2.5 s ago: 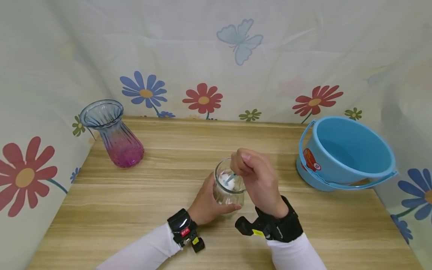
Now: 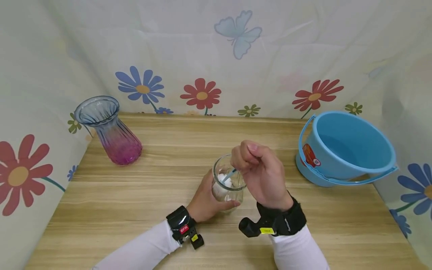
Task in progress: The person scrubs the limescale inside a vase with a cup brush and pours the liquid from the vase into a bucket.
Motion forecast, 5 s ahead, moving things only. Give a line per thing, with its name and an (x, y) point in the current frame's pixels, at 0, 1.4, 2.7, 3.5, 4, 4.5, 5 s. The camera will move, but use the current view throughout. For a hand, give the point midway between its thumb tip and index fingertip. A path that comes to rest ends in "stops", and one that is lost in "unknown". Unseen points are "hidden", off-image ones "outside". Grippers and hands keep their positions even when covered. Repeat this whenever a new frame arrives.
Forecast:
blue cup brush with white sponge head: (232, 173) (222, 176) (224, 176) (225, 177) (234, 173) (234, 175) (228, 177)
right hand: (253, 155) (229, 155) (234, 152) (228, 155) (246, 146) (242, 149) (230, 154)

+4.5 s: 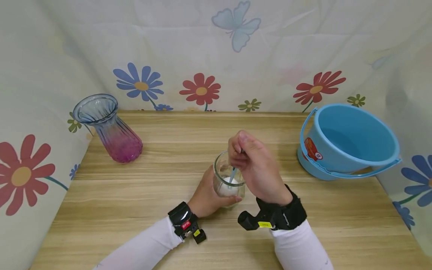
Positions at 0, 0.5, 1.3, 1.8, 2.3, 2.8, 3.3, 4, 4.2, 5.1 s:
right hand: (242, 144) (230, 151) (241, 148) (238, 150) (236, 152) (240, 151) (251, 154) (236, 154) (236, 153) (254, 156)

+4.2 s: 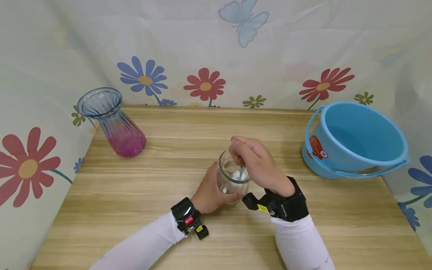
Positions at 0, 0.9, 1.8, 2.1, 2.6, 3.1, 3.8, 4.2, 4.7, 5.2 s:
right hand: (241, 151) (260, 154) (244, 148) (241, 148) (254, 147) (259, 151) (244, 151) (244, 151) (263, 151) (245, 158)

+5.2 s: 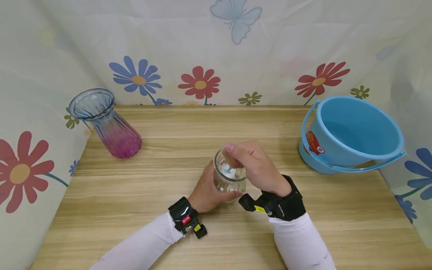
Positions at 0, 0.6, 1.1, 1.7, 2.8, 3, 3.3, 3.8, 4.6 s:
right hand: (240, 157) (232, 157) (242, 151) (256, 152) (234, 154) (239, 151) (256, 148) (260, 144) (238, 150)

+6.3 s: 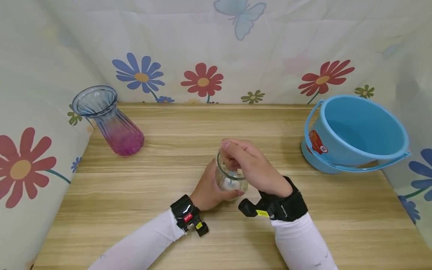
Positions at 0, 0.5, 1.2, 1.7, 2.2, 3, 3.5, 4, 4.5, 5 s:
blue cup brush with white sponge head: (232, 173) (235, 171) (239, 171) (238, 171) (240, 168) (240, 171) (239, 169) (239, 167) stops
right hand: (232, 154) (239, 151) (239, 153) (235, 153) (242, 149) (240, 156) (237, 152) (243, 153) (249, 153) (240, 149)

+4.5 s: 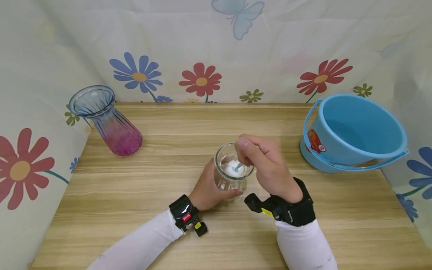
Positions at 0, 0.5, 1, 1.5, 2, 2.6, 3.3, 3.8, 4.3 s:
blue cup brush with white sponge head: (240, 165) (237, 165) (237, 164) (237, 163) (234, 163) (234, 162) (237, 161) (229, 165) (229, 164)
right hand: (247, 153) (238, 148) (239, 147) (246, 149) (236, 147) (239, 145) (253, 146) (233, 150) (235, 150)

